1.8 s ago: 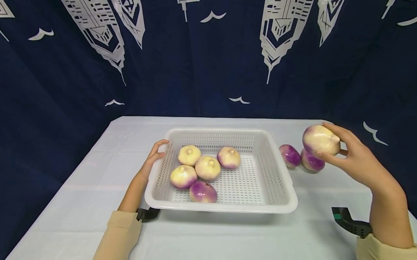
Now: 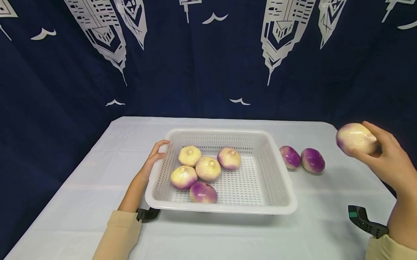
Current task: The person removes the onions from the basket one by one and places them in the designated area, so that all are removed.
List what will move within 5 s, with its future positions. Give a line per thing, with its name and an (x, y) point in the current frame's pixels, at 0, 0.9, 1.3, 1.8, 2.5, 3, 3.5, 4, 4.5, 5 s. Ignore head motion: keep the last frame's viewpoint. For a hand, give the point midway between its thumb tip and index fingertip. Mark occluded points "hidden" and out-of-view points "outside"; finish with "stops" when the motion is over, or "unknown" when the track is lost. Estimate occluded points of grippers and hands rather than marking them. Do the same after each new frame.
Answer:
cream and purple onion: (356, 140) (352, 150) (345, 154) (341, 158) (339, 160) (336, 163) (335, 162) stops
right hand: (362, 137) (358, 144) (352, 149) (348, 152) (344, 153) (341, 156) (342, 156) (345, 154) (349, 149) (347, 142)

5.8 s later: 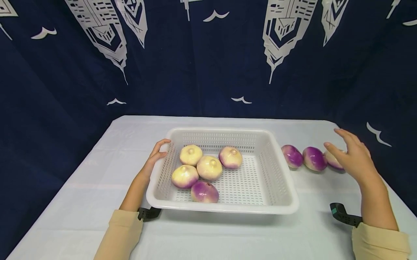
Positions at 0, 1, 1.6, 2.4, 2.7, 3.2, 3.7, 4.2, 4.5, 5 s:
right hand: (335, 135) (305, 137) (279, 146) (272, 148) (269, 148) (260, 144) unknown

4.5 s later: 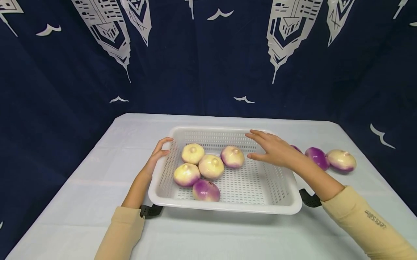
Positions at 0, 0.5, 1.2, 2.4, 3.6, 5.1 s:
right hand: (251, 145) (250, 146) (236, 150) (234, 157) (235, 161) (238, 153)

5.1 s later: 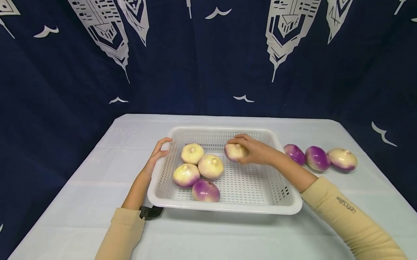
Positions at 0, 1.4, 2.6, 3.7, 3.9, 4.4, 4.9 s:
cream and purple onion: (237, 150) (250, 141) (286, 148) (309, 167) (311, 170) (309, 179) (304, 185)
right hand: (237, 152) (252, 143) (288, 150) (311, 166) (313, 167) (311, 176) (306, 181)

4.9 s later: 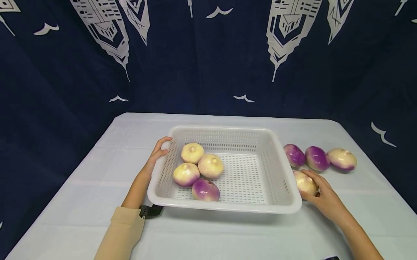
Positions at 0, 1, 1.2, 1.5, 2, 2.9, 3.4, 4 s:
right hand: (306, 181) (314, 172) (314, 172) (314, 171) (311, 165) (299, 162) (294, 151) (284, 135)

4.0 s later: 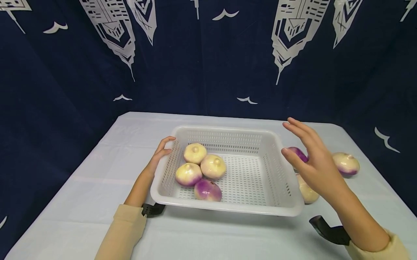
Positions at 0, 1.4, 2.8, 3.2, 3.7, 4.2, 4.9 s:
right hand: (287, 137) (236, 122) (215, 153) (214, 161) (214, 166) stops

